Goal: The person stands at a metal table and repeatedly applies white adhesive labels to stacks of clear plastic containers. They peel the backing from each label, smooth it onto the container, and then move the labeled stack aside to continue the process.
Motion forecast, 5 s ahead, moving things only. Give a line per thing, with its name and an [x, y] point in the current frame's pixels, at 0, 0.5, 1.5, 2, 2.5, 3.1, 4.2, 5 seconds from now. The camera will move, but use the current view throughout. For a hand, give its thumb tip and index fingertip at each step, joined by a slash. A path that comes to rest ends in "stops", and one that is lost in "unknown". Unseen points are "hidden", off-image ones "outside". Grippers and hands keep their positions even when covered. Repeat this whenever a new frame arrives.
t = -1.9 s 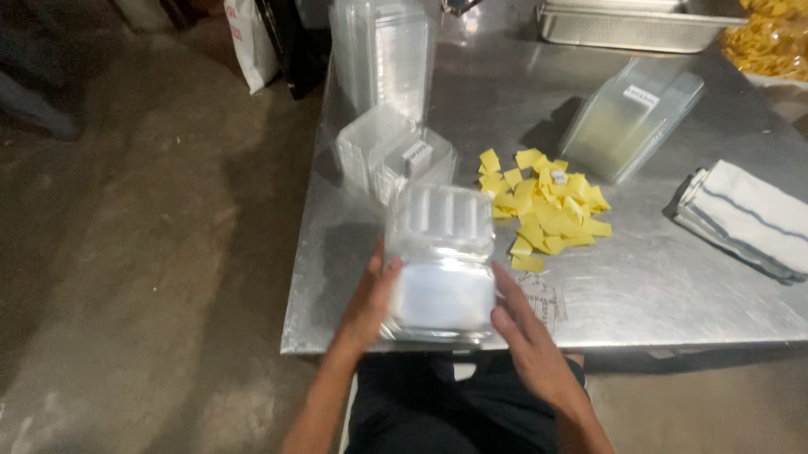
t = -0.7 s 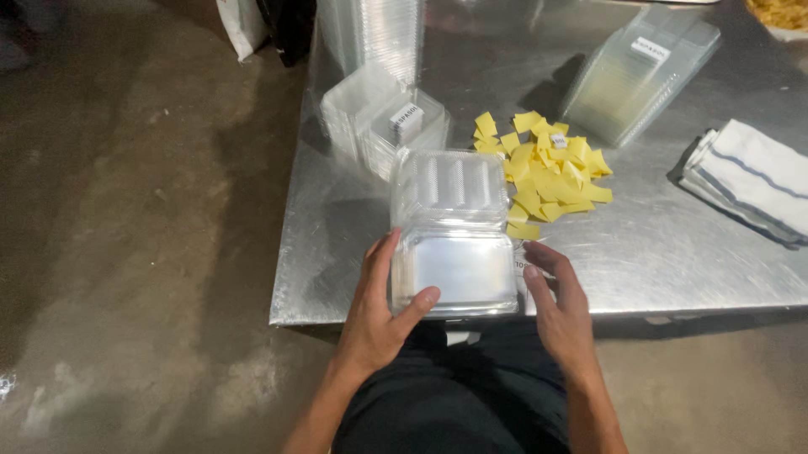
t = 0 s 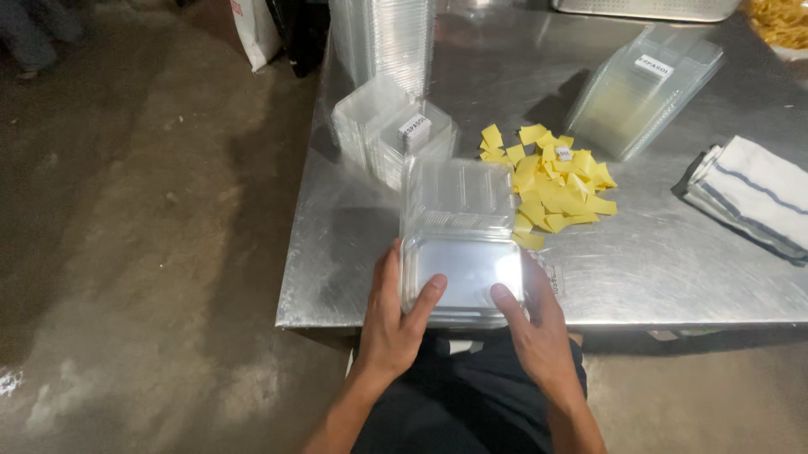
thick stack of clear clamshell containers: [461, 237] [519, 206] [696, 244] stops
short stack of clear clamshell containers: hidden [422, 230] [465, 255] [455, 255] stops
white ESPASOL label: hidden hidden [558, 296] [498, 296] [462, 289] [464, 299] [461, 297] [496, 272]
left hand: [439, 276]/[401, 237] [484, 287]/[445, 213] [465, 305]/[442, 251] [497, 307]/[498, 292] [474, 310]/[473, 301] [476, 318]/[477, 306] [449, 302]/[450, 302] [443, 293]/[428, 272]
right hand: [495, 283]/[515, 244] [594, 261]/[592, 223] [550, 294]/[565, 283] [522, 291]/[520, 279] [491, 305]/[504, 297] [493, 310]/[517, 306] [533, 250]/[543, 245] [502, 272]/[503, 269]

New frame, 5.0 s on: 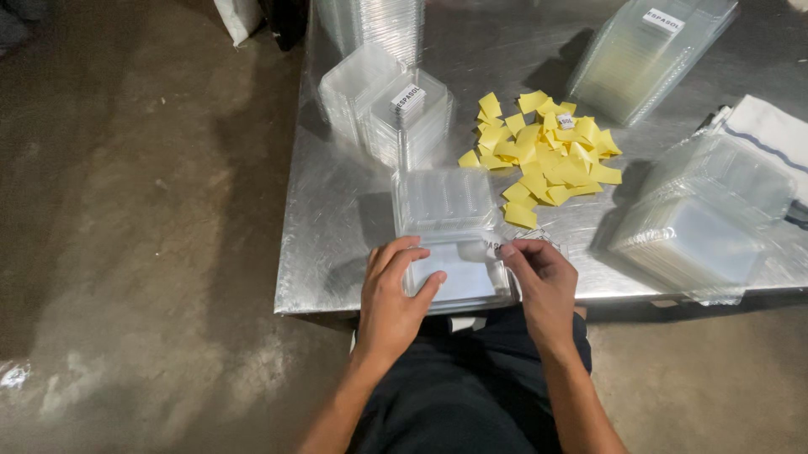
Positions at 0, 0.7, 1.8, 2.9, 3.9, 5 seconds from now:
clear clamshell container: [449, 237] [449, 237] [449, 237] [461, 242] [342, 217] [347, 224]
white ESPASOL label: [497, 251] [460, 273] [456, 274] [467, 277] [341, 241] [345, 246]
white ESPASOL label: hidden hidden hidden hidden [553, 248] [568, 234]
left hand: [442, 276]/[427, 256] [443, 279]/[435, 282] [446, 280]/[434, 282] [438, 273]/[405, 256] [315, 234]/[298, 229] [338, 344]/[337, 355]
right hand: [505, 251]/[505, 248] [477, 272]/[485, 270] [469, 272]/[481, 268] [499, 269]/[511, 250] [545, 250]/[555, 236] [579, 229]/[582, 230]

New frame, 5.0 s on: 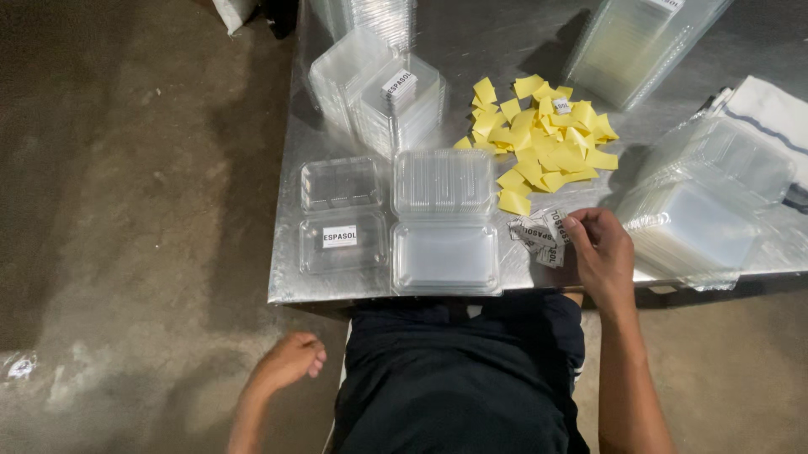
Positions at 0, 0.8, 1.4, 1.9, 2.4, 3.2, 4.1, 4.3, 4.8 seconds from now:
white ESPASOL label: [557, 224] [466, 273] [434, 259] [433, 263] [439, 270] [438, 272] [458, 274] [431, 261] [435, 250]
yellow label backing: hidden hidden hidden hidden hidden hidden [491, 248] [512, 221] [512, 221]
left hand: [331, 341]/[331, 353] [400, 308]/[394, 285] [433, 271]/[435, 262] [450, 284]/[451, 270] [459, 292]/[462, 279] [457, 296]/[458, 283] [439, 280]/[438, 282] [420, 272]/[421, 272] [443, 272]/[434, 263]
right hand: [567, 220]/[570, 221] [488, 261]/[492, 250] [472, 266]/[468, 250] [468, 282]/[475, 271] [476, 288]/[495, 274] [476, 290]/[502, 279] [514, 238]/[530, 228] [536, 203]/[543, 191] [453, 276]/[459, 263]

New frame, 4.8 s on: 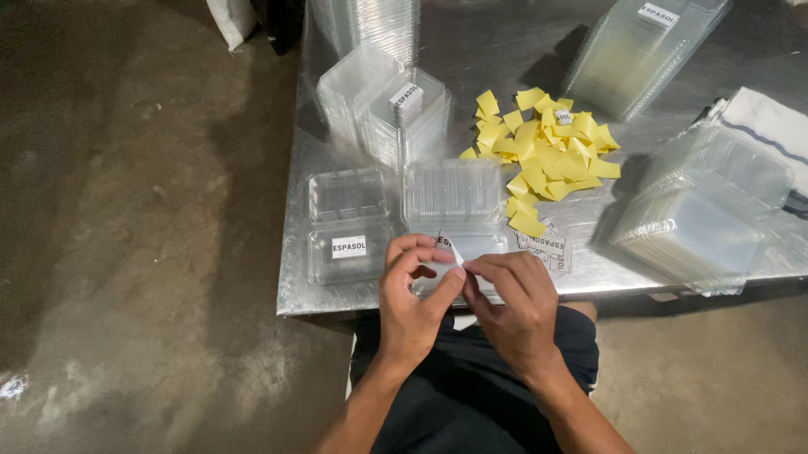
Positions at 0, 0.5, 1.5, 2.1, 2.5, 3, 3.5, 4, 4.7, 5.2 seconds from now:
clear clamshell container: [454, 227] [454, 227] [454, 227] [454, 227] [459, 223] [464, 225] [465, 229] [467, 235] [452, 224] [434, 228]
white ESPASOL label: [449, 248] [463, 260] [460, 261] [458, 262] [464, 254] [472, 264] [471, 272] [479, 277] [433, 263] [411, 284]
left hand: [457, 271]/[448, 262] [448, 265]/[440, 264] [450, 268]/[437, 270] [447, 266]/[421, 257] [441, 250]/[404, 230] [446, 258]/[410, 237] [442, 265]/[407, 242] [443, 271]/[418, 264] [429, 259]/[388, 211] [474, 317]/[372, 215]
right hand: [467, 274]/[474, 261] [484, 257]/[489, 259] [475, 258]/[487, 253] [474, 255]/[499, 249] [498, 241]/[522, 229] [494, 255]/[511, 238] [500, 264]/[508, 249] [516, 258]/[529, 237] [517, 256]/[515, 235] [494, 280]/[499, 265]

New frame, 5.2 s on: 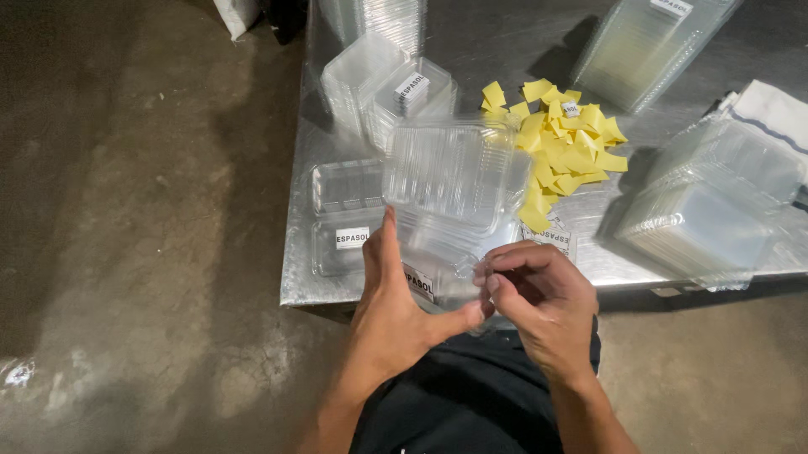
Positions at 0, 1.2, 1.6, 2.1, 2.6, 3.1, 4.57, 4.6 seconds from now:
short stack of clear clamshell containers: [465, 212] [465, 212] [465, 212] [465, 212] [465, 212] [486, 230] [466, 236] [466, 236]
clear clamshell container: [442, 227] [343, 219] stops
clear clamshell container: [467, 240] [498, 288] [487, 288] [486, 293] [484, 227] [487, 225] [466, 233] [466, 233]
white ESPASOL label: [418, 282] [334, 244] stops
left hand: [481, 316]/[380, 214] [451, 286]/[423, 262] [460, 314]/[428, 275] [472, 292]/[432, 258] [454, 203]/[412, 176] [455, 239]/[422, 218] [516, 304]/[518, 295] [515, 303]/[518, 293]
right hand: [501, 280]/[505, 265] [555, 301]/[559, 300] [539, 320]/[540, 319] [525, 334]/[535, 310] [523, 236]/[540, 221] [523, 232]/[539, 225] [529, 268]/[529, 249] [527, 264]/[526, 247]

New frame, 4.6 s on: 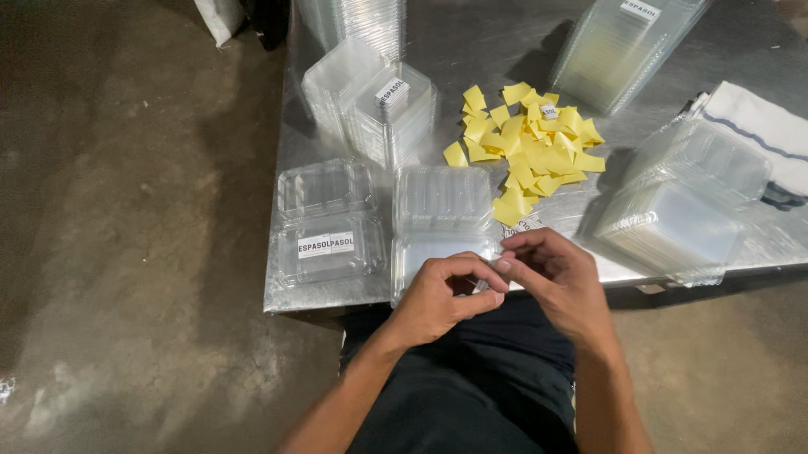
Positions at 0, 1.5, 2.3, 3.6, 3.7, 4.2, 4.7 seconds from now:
white ESPASOL label: [485, 281] [462, 266] [462, 259] [479, 247] [467, 254] [455, 266] [454, 266]
yellow label backing: hidden hidden [479, 273] [534, 200] stops
left hand: [497, 298]/[500, 289] [477, 285]/[478, 273] [468, 279]/[463, 278] [439, 268]/[425, 259] [444, 266]/[431, 264] [444, 273]/[432, 273] [444, 272]/[431, 275]
right hand: [508, 260]/[508, 244] [492, 280]/[507, 268] [496, 271]/[510, 261] [500, 251]/[500, 250] [490, 259]/[492, 257] [473, 263]/[483, 263] [469, 263]/[481, 262]

